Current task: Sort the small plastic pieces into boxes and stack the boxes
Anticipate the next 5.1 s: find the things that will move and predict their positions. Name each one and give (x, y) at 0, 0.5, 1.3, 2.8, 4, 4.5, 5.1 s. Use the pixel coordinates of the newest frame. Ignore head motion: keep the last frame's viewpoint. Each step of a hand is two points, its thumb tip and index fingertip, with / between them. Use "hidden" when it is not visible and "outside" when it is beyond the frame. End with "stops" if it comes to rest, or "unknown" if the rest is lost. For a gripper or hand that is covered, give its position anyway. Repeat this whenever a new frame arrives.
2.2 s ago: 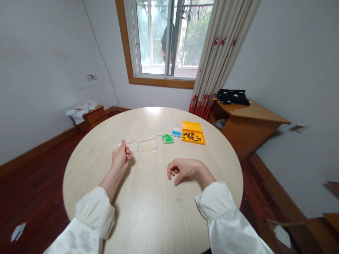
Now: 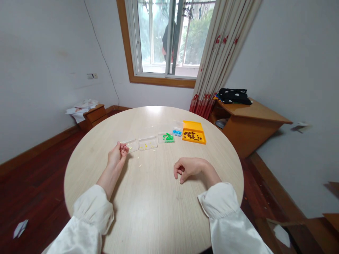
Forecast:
left hand: (120, 143)/(121, 144) (132, 139)/(131, 143) (154, 154)/(153, 156) (150, 154)/(152, 152) (136, 144)/(131, 154) (146, 153)/(147, 151) (129, 143)/(132, 149)
right hand: (182, 185)/(177, 181) (168, 168)/(169, 169) (157, 155)/(154, 156) (151, 153)/(149, 156) (141, 162)/(140, 163) (145, 152)/(145, 152) (157, 151)/(155, 148)

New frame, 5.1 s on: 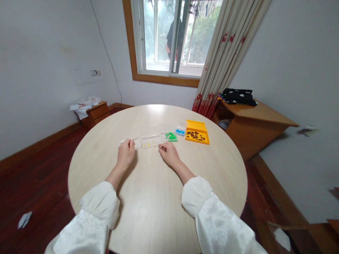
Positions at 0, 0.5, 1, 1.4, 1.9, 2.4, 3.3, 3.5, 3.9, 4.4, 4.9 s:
clear box of white pieces: (133, 144) (133, 144) (133, 144) (133, 144) (133, 144) (133, 144) (129, 155) (130, 155) (129, 153) (129, 151) (128, 148)
left hand: (132, 141)/(135, 146) (131, 139)/(130, 150) (151, 151)/(152, 150) (139, 141)/(139, 144) (125, 139)/(122, 147) (128, 136)/(118, 126) (130, 139)/(126, 138) (130, 141)/(126, 141) (130, 149)/(127, 148) (135, 150)/(131, 142) (137, 148)/(130, 143)
right hand: (160, 149)/(157, 146) (158, 150)/(157, 150) (151, 150)/(149, 150) (153, 148)/(149, 147) (154, 148)/(151, 146) (159, 148)/(162, 135) (157, 152)/(156, 138) (157, 152)/(157, 137) (157, 152)/(157, 137) (158, 151)/(157, 137) (149, 146)/(139, 125)

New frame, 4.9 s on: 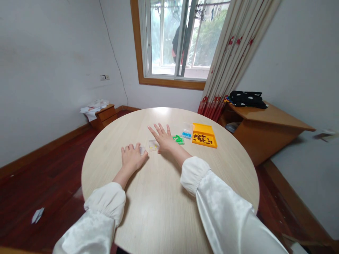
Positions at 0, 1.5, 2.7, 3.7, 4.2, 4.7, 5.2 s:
clear box of yellow pieces: (155, 145) (154, 141) (153, 138) (150, 138) stops
clear box of green pieces: (177, 140) (174, 139) (163, 146) stops
yellow box of dark pieces: (204, 138) (204, 138) (205, 137) (205, 150) (204, 153) (184, 164) (183, 165)
left hand: (146, 151)/(139, 145) (153, 147)/(147, 140) (161, 149)/(160, 141) (160, 149)/(157, 143) (159, 149)/(156, 143) (159, 149)/(157, 144) (153, 146)/(151, 143)
right hand: (158, 149)/(149, 128) (172, 145)/(171, 135) (201, 146)/(205, 139) (216, 145)/(222, 141) (225, 148)/(223, 146) (203, 155)/(196, 150) (177, 170)/(172, 161)

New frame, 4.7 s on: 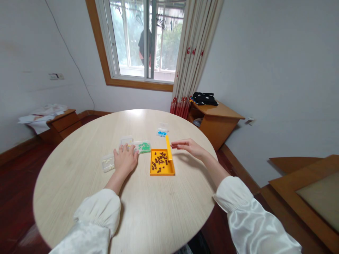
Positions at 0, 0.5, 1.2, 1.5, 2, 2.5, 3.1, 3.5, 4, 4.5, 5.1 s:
clear box of yellow pieces: (127, 142) (127, 142) (127, 142) (127, 142) (127, 142) (124, 140) (124, 144) (124, 145) (124, 148) (133, 162) (131, 163)
clear box of green pieces: (142, 147) (142, 147) (142, 147) (142, 147) (142, 147) (142, 147) (135, 153) (135, 155) (145, 158) (138, 157) (134, 159)
small clear box of blue pieces: (162, 133) (162, 133) (162, 133) (160, 132) (158, 133) (150, 133) (140, 149) (142, 150) (153, 153) (150, 149) (144, 152)
yellow box of dark pieces: (163, 161) (158, 161) (164, 174) stops
left hand: (137, 151)/(133, 146) (130, 149)/(127, 147) (132, 151)/(133, 148) (132, 150)/(133, 148) (133, 150)/(133, 148) (127, 145)/(128, 142) (125, 147)/(119, 142) (128, 151)/(124, 147) (128, 154)/(124, 150) (131, 165)/(133, 155) (132, 165)/(136, 146)
right hand: (176, 148)/(171, 146) (156, 168)/(150, 160) (161, 138)/(164, 120) (161, 135)/(161, 122) (160, 136)/(158, 132) (148, 138)/(148, 127) (137, 159)/(138, 143) (141, 160)/(140, 144) (152, 162)/(149, 146) (148, 160)/(143, 144) (143, 164)/(136, 148)

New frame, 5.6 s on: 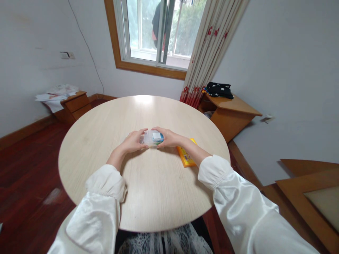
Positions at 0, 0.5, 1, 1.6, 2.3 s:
clear box of white pieces: hidden (136, 141) (139, 142) (143, 144) (143, 144)
clear box of yellow pieces: (151, 143) (155, 139) (145, 133) (142, 139) (142, 139)
clear box of green pieces: (153, 139) (156, 135) (147, 129) (141, 134) (142, 134)
small clear box of blue pieces: (157, 135) (159, 132) (150, 125) (143, 129) (144, 129)
left hand: (148, 146)/(149, 129) (127, 125)/(130, 127) unknown
right hand: (158, 147)/(151, 131) (158, 143)/(154, 127) (152, 136)/(145, 119) (141, 139)/(139, 124) (141, 141)/(143, 114)

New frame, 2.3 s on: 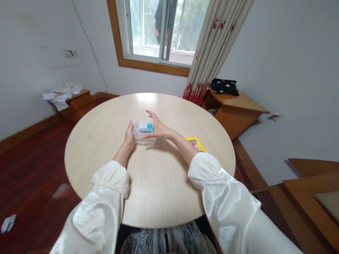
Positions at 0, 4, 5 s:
clear box of white pieces: (145, 142) hidden (190, 131)
clear box of yellow pieces: (144, 138) hidden (190, 128)
clear box of green pieces: (144, 132) hidden (192, 123)
small clear box of blue pieces: (146, 127) hidden (191, 118)
yellow box of dark pieces: (194, 147) hidden (188, 133)

